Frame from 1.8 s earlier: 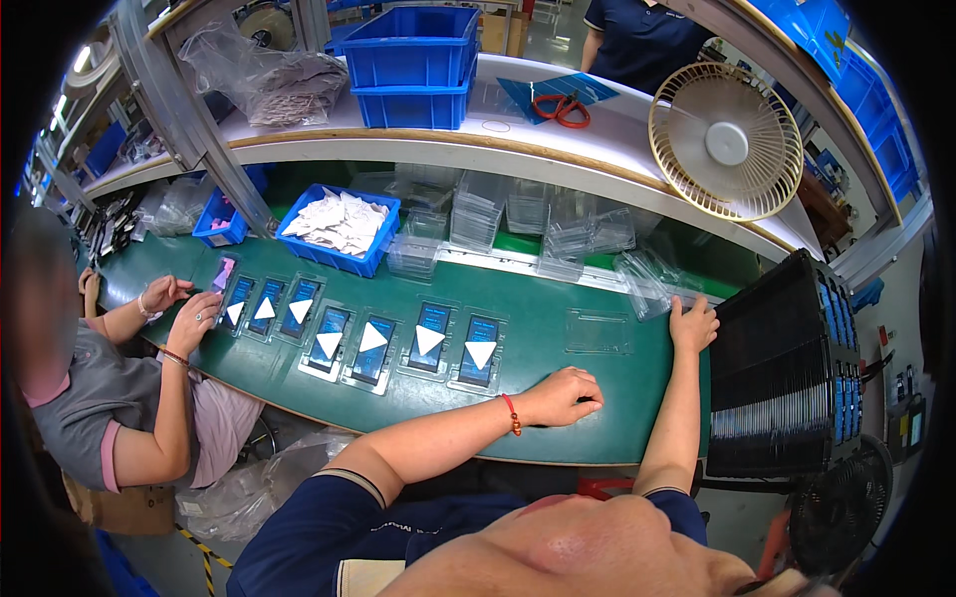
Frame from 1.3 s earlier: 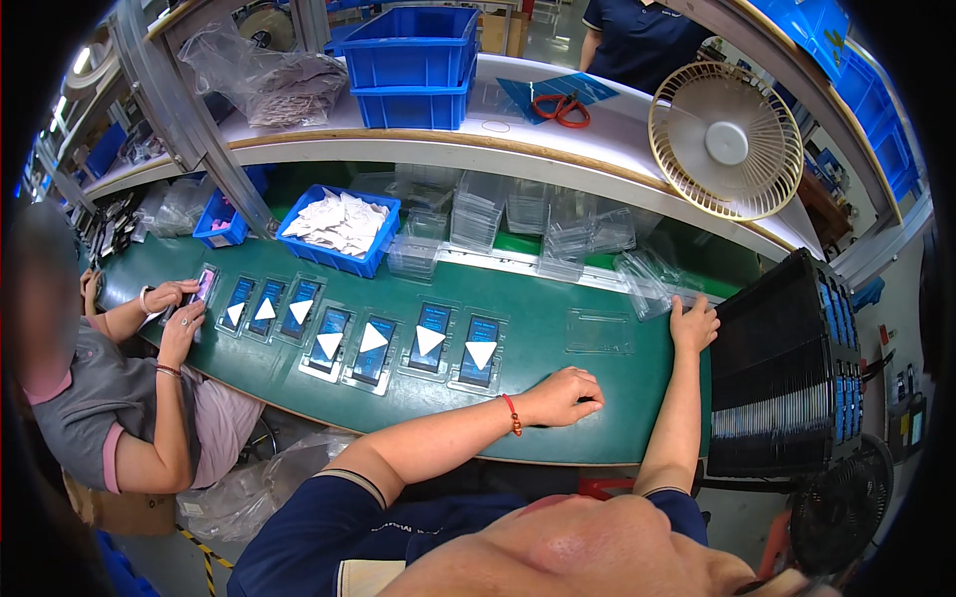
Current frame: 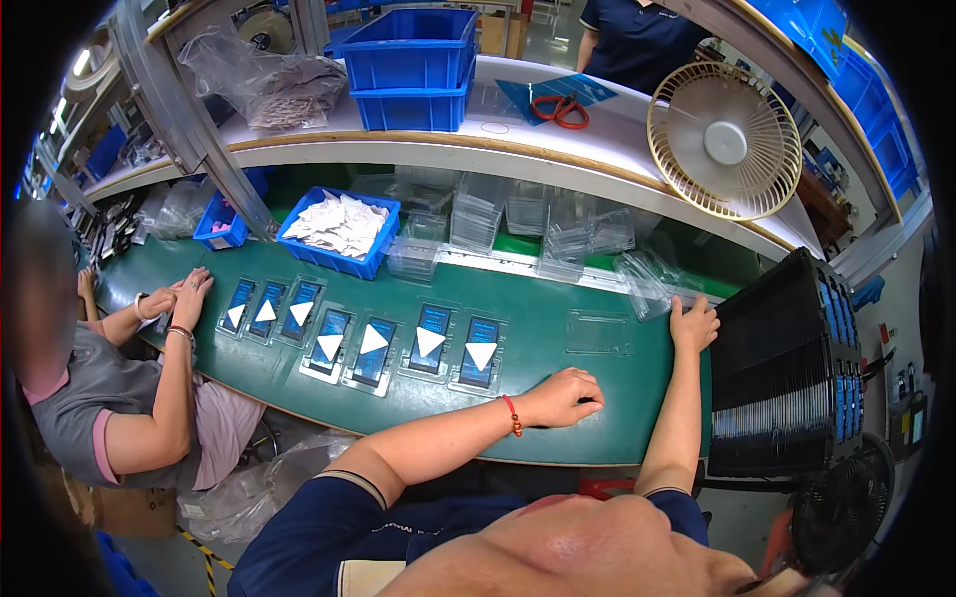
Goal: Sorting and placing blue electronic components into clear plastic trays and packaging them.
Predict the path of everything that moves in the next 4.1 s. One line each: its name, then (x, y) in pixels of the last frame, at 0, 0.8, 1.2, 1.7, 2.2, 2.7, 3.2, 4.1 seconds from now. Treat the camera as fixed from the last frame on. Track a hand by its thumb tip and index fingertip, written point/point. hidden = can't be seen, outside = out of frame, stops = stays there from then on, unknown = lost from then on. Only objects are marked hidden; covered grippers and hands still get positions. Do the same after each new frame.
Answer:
clear tray with blue battery and white triangle: (480, 354) (480, 354) (480, 354) (480, 354) (480, 354) (474, 341) (382, 325) (295, 312)
clear tray with blue battery and white triangle: (430, 339) (430, 339) (430, 339) (430, 339) (430, 339) (423, 342) (335, 325) (265, 308)
clear tray with blue battery and white triangle: (372, 352) (372, 352) (372, 352) (372, 352) (372, 352) (372, 352) (288, 343) (232, 322)
clear tray with blue battery and white triangle: (329, 342) (329, 342) (329, 342) (329, 342) (329, 342) (329, 342) (257, 339) (210, 314)
left hand: (595, 408)/(596, 406) (595, 407)/(596, 406) (594, 408)/(595, 406) (595, 407)/(594, 405) (576, 378)/(578, 368) (503, 356)/(485, 324) (405, 337)/(392, 307) (468, 304)/(472, 281)

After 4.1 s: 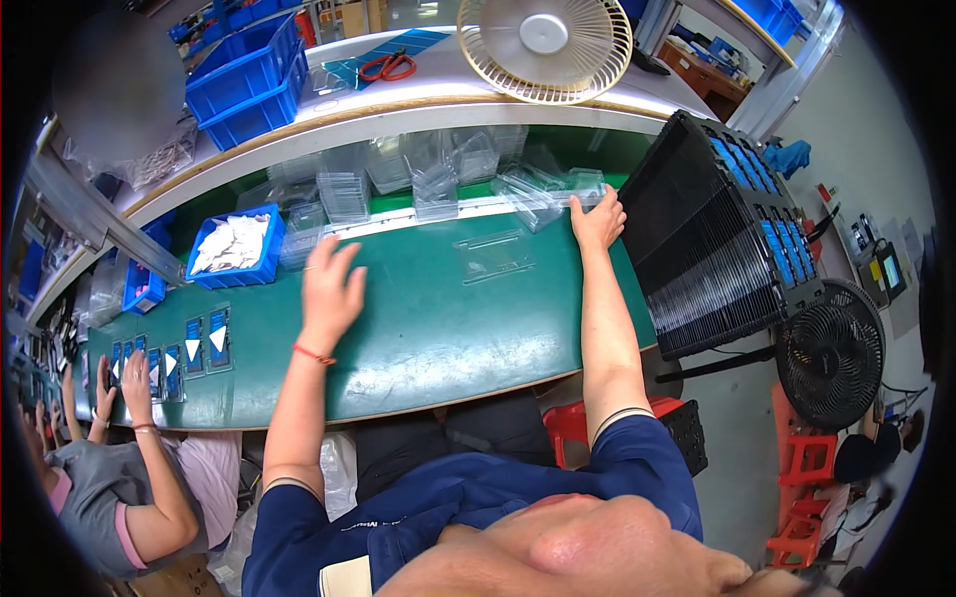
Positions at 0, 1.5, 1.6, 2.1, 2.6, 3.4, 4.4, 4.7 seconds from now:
stack of clear plastic trays: (541, 194) (541, 194) (541, 194) (541, 194) (541, 194) (526, 192) (515, 195) (525, 192)
clear plastic tray: hidden (420, 257) (416, 260) (406, 268) (395, 277) (448, 295) (444, 304) (444, 304)
clear plastic tray: hidden hidden hidden (497, 230) (571, 262) stops
clear plastic tray: hidden hidden hidden hidden hidden hidden (379, 264) (397, 276)
left hand: (357, 272)/(353, 249) (410, 280)/(416, 269) (405, 279)/(410, 274) (380, 264)/(386, 269) (372, 272)/(372, 281) (458, 317)/(445, 281) (374, 269)/(361, 243) (381, 279)/(360, 247)
right hand: (573, 202)/(607, 187) (419, 301)/(430, 238) (415, 310)/(426, 244) (478, 249)/(503, 216) (476, 268)/(499, 244) (539, 201)/(549, 182) (507, 217)/(533, 181) (528, 216)/(550, 191)

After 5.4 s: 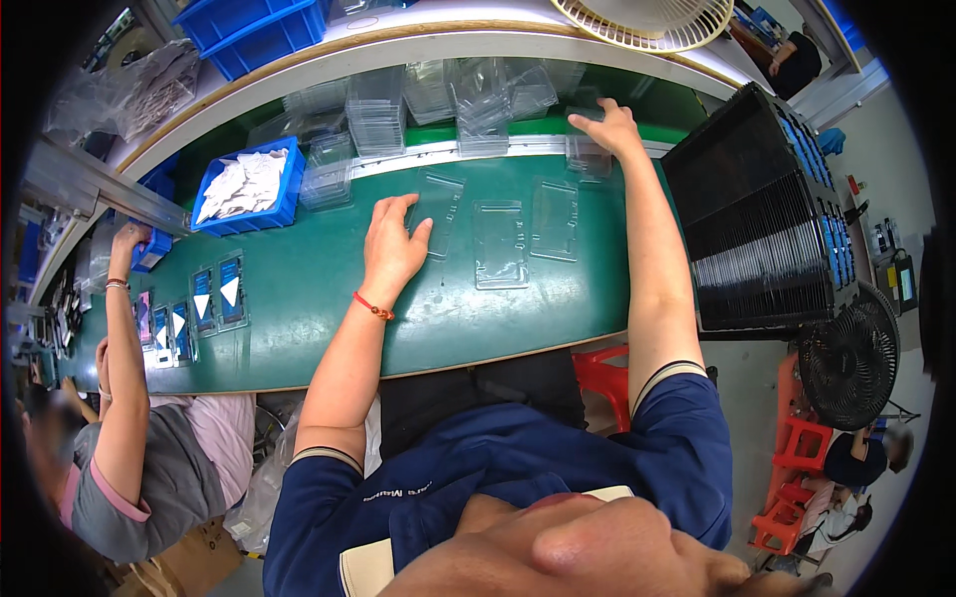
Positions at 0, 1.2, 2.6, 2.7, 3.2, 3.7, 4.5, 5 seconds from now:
clear plastic tray: (500, 245) (500, 245) (500, 245) (500, 245) (500, 245) (500, 245) (490, 253) (464, 253)
clear plastic tray: (646, 221) (646, 221) (646, 221) (646, 221) (646, 221) (646, 221) (623, 221) (605, 223)
clear plastic tray: (436, 216) (448, 259) (448, 259) (448, 259) (448, 259) (448, 259) (435, 267) (414, 283)
clear plastic tray: hidden (414, 213) (379, 222) (379, 222) (379, 222) (379, 222) (379, 222) (350, 226)
clear plastic tray: hidden hidden (444, 171) (444, 175) (473, 194) (609, 220) (582, 230) (565, 234)
clear plastic tray: hidden hidden (437, 166) (438, 170) (465, 203) (516, 143) (482, 126) (482, 126)
left hand: (425, 224)/(413, 198) (406, 213)/(364, 166) (433, 204)/(433, 198) (435, 208)/(435, 208) (452, 220)/(456, 223) (496, 150)/(503, 157) (522, 301)/(525, 258) (412, 282)/(386, 236)
right hand: (573, 120)/(605, 104) (583, 124)/(598, 115) (467, 212)/(478, 174) (463, 217)/(475, 175) (461, 231)/(479, 167) (592, 233)/(616, 214) (576, 246)/(605, 211) (566, 253)/(592, 214)

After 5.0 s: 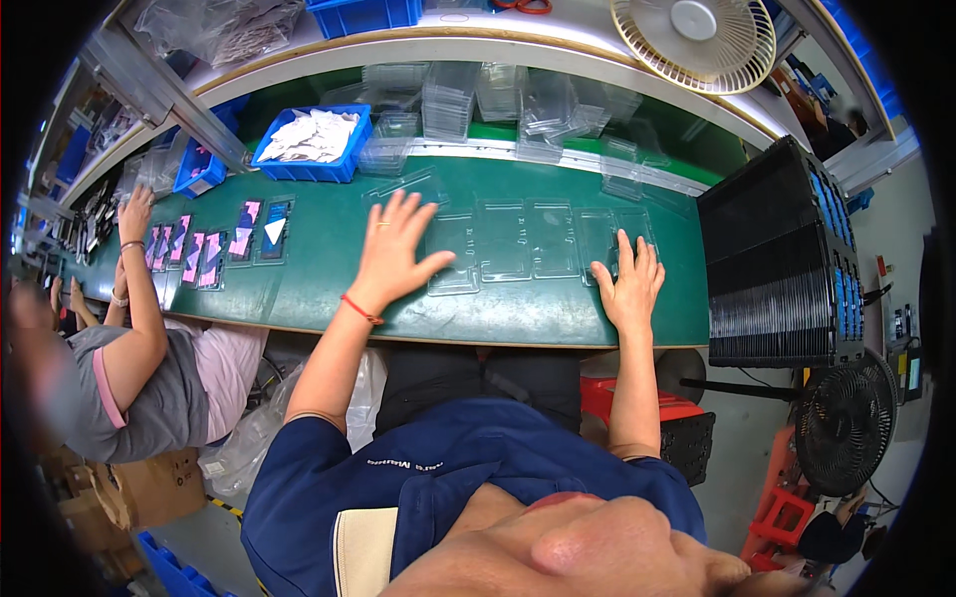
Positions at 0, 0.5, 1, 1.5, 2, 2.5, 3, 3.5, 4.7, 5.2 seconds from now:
clear plastic tray: (403, 196) (392, 260) (401, 253) stops
stack of blue batteries: hidden hidden (836, 297) (832, 293) (835, 297) (845, 293) (841, 269) (855, 199) (829, 197) hidden
left hand: (449, 258)/(436, 211) (440, 308)/(417, 271) (414, 274)/(392, 242) (411, 274)/(388, 245) (411, 276)/(393, 252) (411, 278)/(394, 254) (410, 279)/(395, 255) (399, 277)/(386, 258) (410, 279)/(399, 263) (414, 274)/(402, 261)
right hand: (595, 265)/(626, 233) (596, 263)/(629, 233) (856, 285)/(860, 292) (854, 273)/(864, 288) (841, 263)/(851, 289) (838, 262)/(852, 290) (824, 262)/(840, 286) (838, 190)/(859, 209) (815, 178)/(834, 185) (808, 166)/(833, 179)

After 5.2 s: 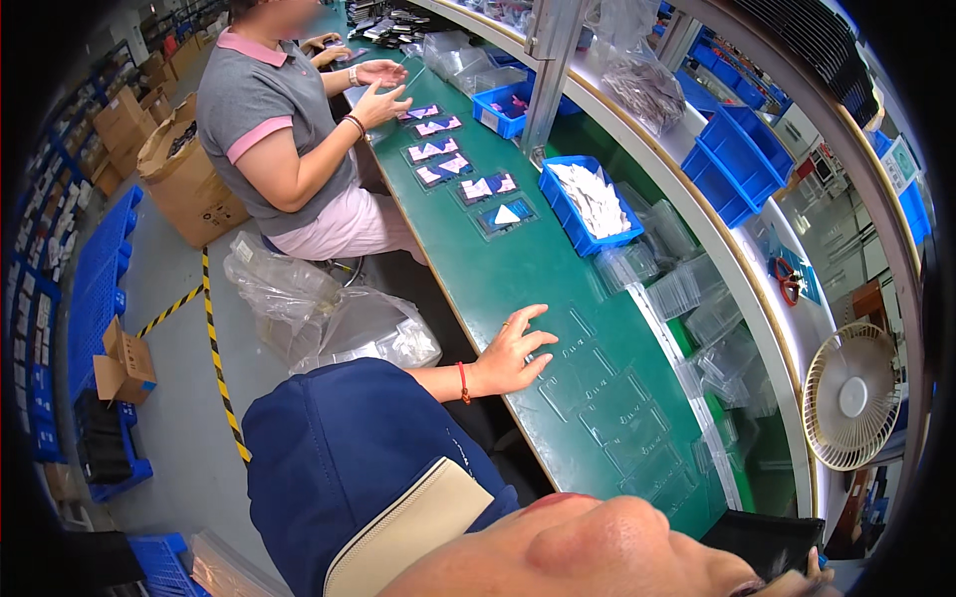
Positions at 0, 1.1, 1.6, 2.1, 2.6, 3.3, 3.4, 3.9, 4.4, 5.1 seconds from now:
stack of blue batteries: hidden (594, 440) (526, 355) (520, 338) (540, 358) (567, 383) (569, 384) (585, 398) (603, 412) (616, 439)
blue battery: hidden hidden (552, 383) (559, 341) (556, 326) stops
blue battery: hidden hidden hidden hidden hidden (620, 408) (609, 414) (599, 402) stops
blue battery: hidden hidden hidden hidden hidden hidden hidden hidden (600, 430) (628, 475)
left hand: (548, 359)/(554, 343) (577, 483)/(618, 446) (517, 382)/(539, 353) (504, 368)/(528, 329) (528, 385)/(549, 350) (552, 399)/(575, 373) (552, 402)/(576, 375) (571, 424)/(588, 402) (588, 433)/(605, 415) (595, 455)/(618, 433)
right hand: (809, 558)/(812, 580) (609, 437)/(625, 434) (567, 370)/(581, 353) (565, 334)/(589, 321) (593, 381)/(617, 361) (624, 406)/(650, 385) (617, 413)/(642, 393) (630, 434)/(666, 412) (612, 435)/(652, 419) (612, 447)/(631, 441)

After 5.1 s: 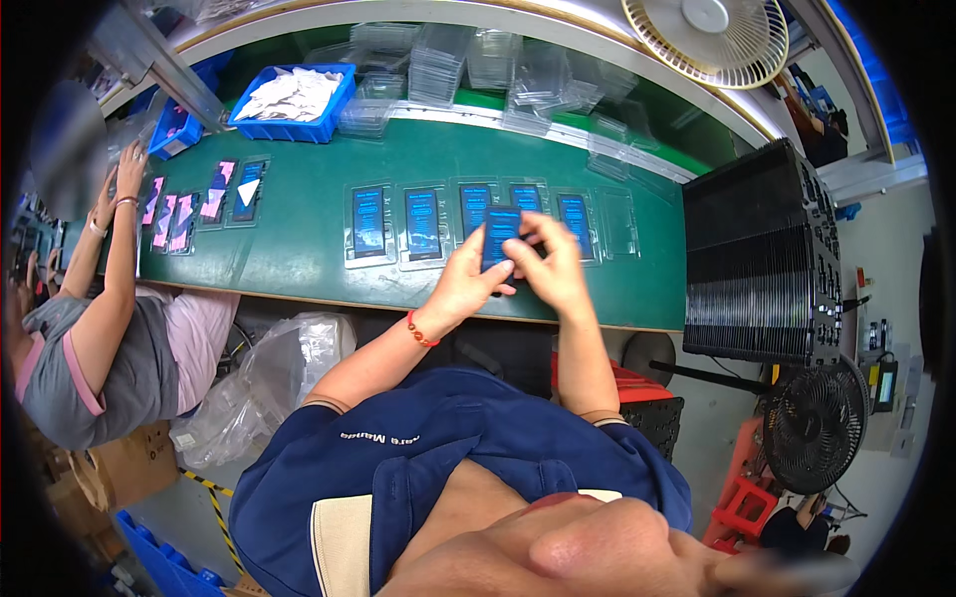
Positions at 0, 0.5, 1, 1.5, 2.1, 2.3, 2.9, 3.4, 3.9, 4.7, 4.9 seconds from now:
stack of blue batteries: (502, 242) (616, 223) (595, 236) stops
bunch of white triangular pieces: hidden hidden hidden hidden (269, 85) (249, 68) (333, 198) (337, 207) (329, 210) (315, 216) (330, 214)
white triangular piece: hidden hidden hidden hidden hidden hidden hidden hidden hidden (422, 226) (452, 222)
left hand: (510, 262)/(509, 225) (457, 227)/(429, 189) (441, 235)/(420, 190) (287, 109)/(300, 82) (269, 87)/(273, 74) (248, 75)/(251, 66) (323, 197)/(329, 180) (325, 207)/(329, 194) unknown
right hand: (517, 240)/(528, 219) (612, 221)/(630, 200) (582, 244)/(609, 221) (546, 279)/(582, 231) (553, 272)/(582, 232) (556, 267)/(585, 230) (364, 197)/(361, 184) (366, 208)/(362, 190) (365, 218)/(365, 215) (433, 241)/(431, 233) (455, 237)/(455, 224)

